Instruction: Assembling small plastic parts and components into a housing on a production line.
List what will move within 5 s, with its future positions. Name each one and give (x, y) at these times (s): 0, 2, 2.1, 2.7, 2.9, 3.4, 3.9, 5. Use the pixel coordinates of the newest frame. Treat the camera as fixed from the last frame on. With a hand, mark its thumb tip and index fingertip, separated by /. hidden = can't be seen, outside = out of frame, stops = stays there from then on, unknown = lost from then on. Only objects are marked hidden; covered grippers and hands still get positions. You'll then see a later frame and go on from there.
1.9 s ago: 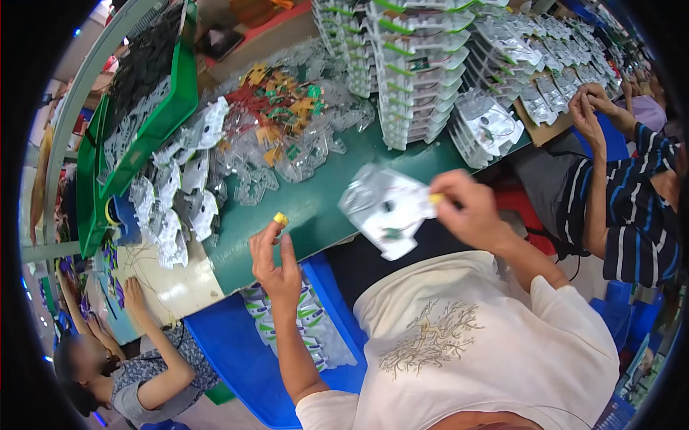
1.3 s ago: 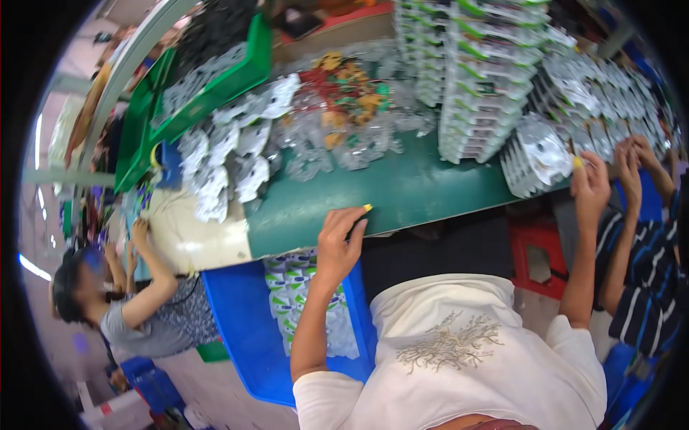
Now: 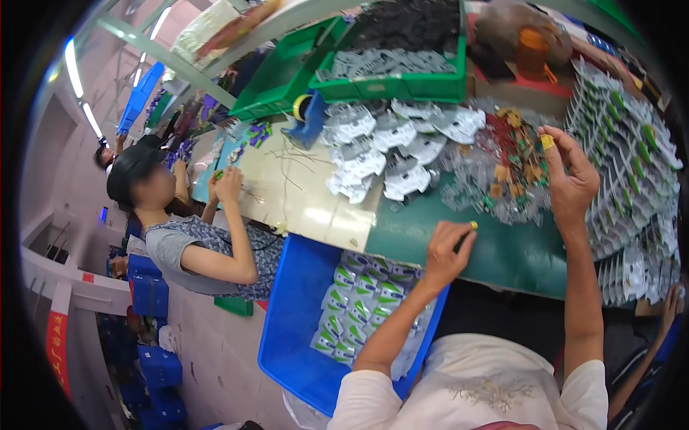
silver-white plastic housing: (407, 180) (411, 176) (414, 180) (466, 260) (468, 266) (479, 271) (481, 272) (485, 273)
green circuit board with wires: hidden hidden hidden (519, 243) (520, 239) hidden hidden (487, 283)
small clear plastic piece: hidden hidden hidden (401, 197) (401, 197) (423, 225) (479, 250) hidden
left hand: (471, 235)/(469, 227) (412, 193)/(410, 181) (416, 198)/(417, 186) (471, 289)/(469, 273) (449, 250)/(444, 237) (417, 222)/(421, 213) (463, 269)/(472, 259) (474, 272)/(495, 243)
right hand: (547, 144)/(546, 128) (514, 263)/(513, 259) (517, 261)/(517, 258) (479, 260)/(481, 256) (485, 266)/(481, 260) (498, 273)/(489, 262) (498, 272)/(489, 264) (511, 284)/(502, 275)

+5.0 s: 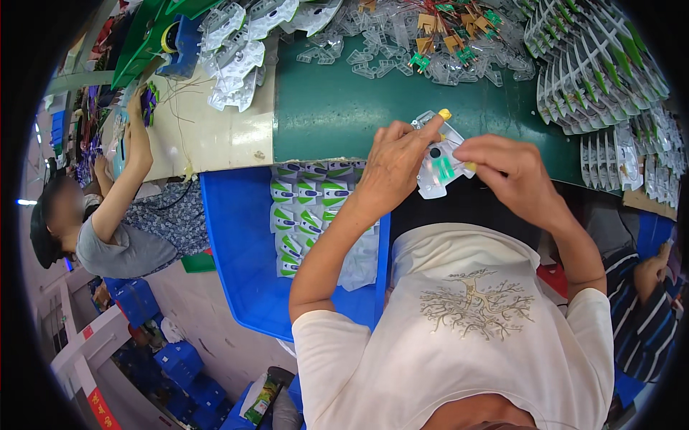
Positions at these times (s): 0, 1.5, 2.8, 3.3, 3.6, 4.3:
silver-white plastic housing: (437, 155) (631, 166) (638, 159) stops
green circuit board with wires: (442, 168) (614, 176) (635, 166) stops
orange-green circuit board with wires: hidden hidden (470, 19) (521, 167) (523, 185) hidden
left hand: (422, 153)/(442, 113) (430, 134)/(434, 113) (384, 105)/(373, 89) (437, 102)/(437, 80) (469, 118)/(472, 102) (463, 128)/(456, 109)
right hand: (476, 166)/(462, 154) (644, 196)/(649, 185) (483, 20)/(484, 14) (545, 91)/(518, 125) (543, 115)/(525, 149) (478, 132)/(481, 123)

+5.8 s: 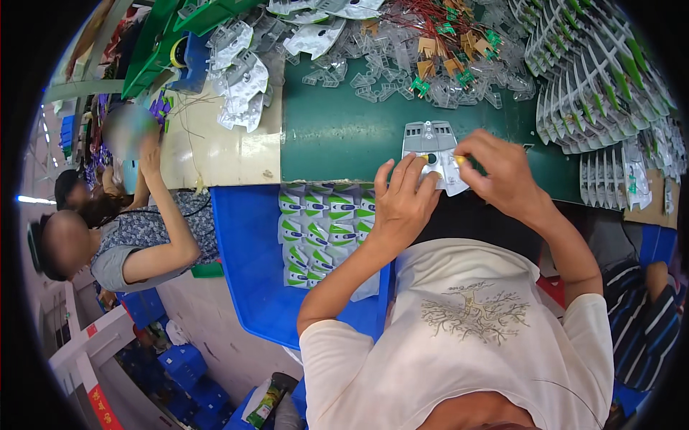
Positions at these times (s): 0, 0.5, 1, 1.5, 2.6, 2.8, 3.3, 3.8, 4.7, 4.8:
silver-white plastic housing: (433, 157) (430, 161) (444, 177) (447, 176) (449, 177) (449, 177) (448, 174) (518, 196) (636, 176) (636, 176)
orange-green circuit board with wires: hidden hidden hidden hidden hidden hidden (444, 192) (511, 222) (631, 187) (631, 187)
small clear plastic piece: (371, 92) (374, 88) (383, 131) (440, 150) hidden hidden hidden hidden hidden hidden
left hand: (434, 192)/(434, 176) (384, 115)/(383, 102) (383, 128)/(379, 119) (422, 173)/(422, 158) (434, 176)/(456, 142) (433, 174)/(458, 138) (435, 173)/(446, 133) (428, 169)/(435, 151) (448, 186)/(457, 175) (450, 184)/(458, 174)
right hand: (465, 160)/(465, 152) (454, 165)/(445, 154) (469, 177)/(456, 164) (466, 173)/(454, 164) (473, 184)/(470, 167) (485, 191)/(474, 178) (480, 199)/(475, 185) (562, 216)/(567, 204) (661, 194)/(667, 182) (601, 188)/(608, 175)

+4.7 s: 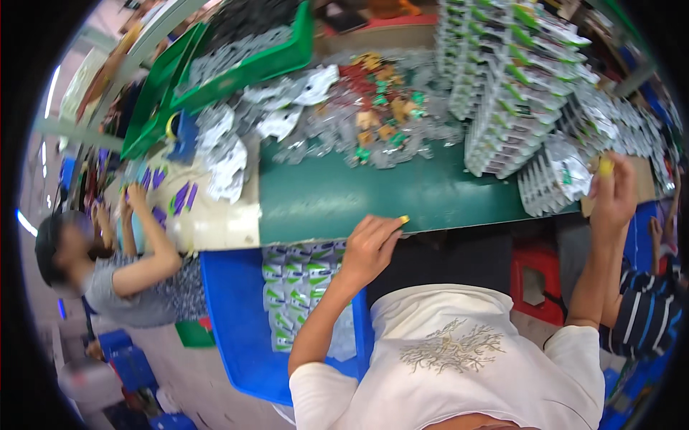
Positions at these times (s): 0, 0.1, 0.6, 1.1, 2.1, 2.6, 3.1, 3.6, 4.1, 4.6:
silver-white plastic housing: (224, 167) (224, 167) (224, 167) (224, 167) (224, 167) (224, 167) (223, 167) (357, 219) (361, 224) (362, 226)
left hand: (395, 234)/(399, 223) (396, 233)/(400, 222) (378, 238)/(377, 229) (384, 234)/(385, 226) (374, 199)/(369, 187) (368, 216)/(372, 204) (240, 172)/(230, 161) (367, 244)/(364, 232) (344, 222)/(337, 211) (293, 169)/(284, 165)
right hand: (596, 165)/(599, 151) (523, 189)/(525, 175) (382, 125)/(383, 118) (382, 90)/(379, 90) (392, 196)/(385, 189) (380, 220)/(373, 216) (387, 212)/(387, 210) (400, 205)/(396, 201) (383, 219)/(377, 215) (389, 224)/(374, 218)

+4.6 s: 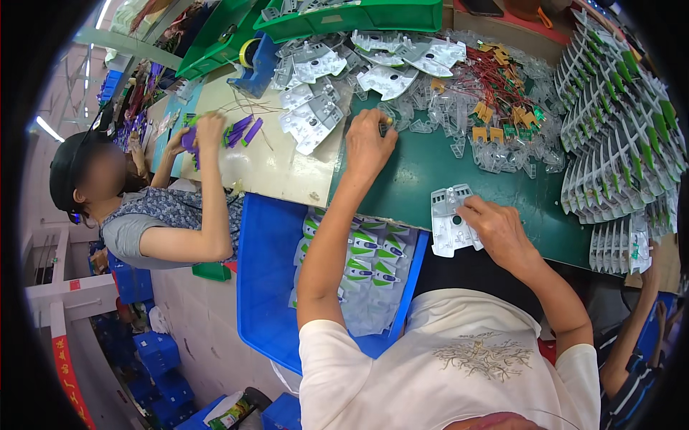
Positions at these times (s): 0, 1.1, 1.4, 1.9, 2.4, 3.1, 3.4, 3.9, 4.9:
silver-white plastic housing: (455, 219) (461, 220) (461, 221) (462, 223) (461, 222) (633, 249) (634, 227) (647, 244) (647, 244)
orange-green circuit board with wires: hidden hidden hidden hidden (453, 234) (626, 264) hidden hidden hidden
small clear plastic piece: (393, 116) (460, 196) hidden hidden hidden hidden hidden hidden hidden
left hand: (391, 130)/(382, 122) (450, 218)/(452, 208) (448, 217)/(451, 193) (446, 216)/(474, 184) (446, 213)/(466, 178) (457, 208)/(466, 190) (468, 216)/(477, 201) (468, 200)/(473, 187) (457, 188)/(458, 179)
right hand: (477, 224)/(466, 214) (478, 205)/(479, 201) (477, 229)/(478, 213) (491, 236)/(479, 225) (493, 237)/(487, 225) (647, 283)/(652, 274) (650, 258)/(654, 248) (559, 211)/(561, 199) (534, 112)/(540, 108)

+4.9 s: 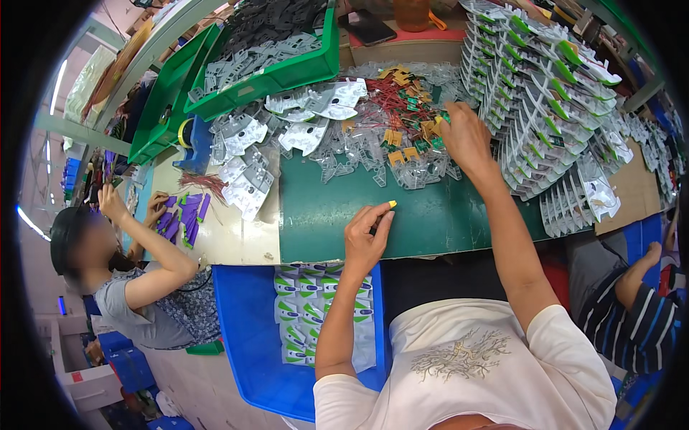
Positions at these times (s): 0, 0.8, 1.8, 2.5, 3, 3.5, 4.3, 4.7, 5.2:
silver-white plastic housing: (249, 187) (249, 187) (249, 187) (249, 187) (249, 187) (249, 187) (248, 184) (375, 241) (393, 242)
orange-green circuit board with wires: hidden (415, 107) (417, 39) (406, 134) hidden hidden hidden hidden hidden
left hand: (390, 215)/(389, 207) (391, 216)/(390, 209) (390, 211)/(389, 203) (431, 212)/(429, 202) (409, 226)/(402, 220) (410, 228)/(397, 209) (253, 218)/(249, 203) (388, 260)/(388, 244) (412, 265)/(402, 249)
right hand: (444, 118)/(450, 111) (422, 95)/(425, 94) (444, 61)/(426, 56) (442, 147)/(431, 144) (429, 216)/(419, 211) (424, 224)/(422, 218) (425, 226)/(423, 222) (435, 228)/(432, 225) (411, 239)/(411, 234)

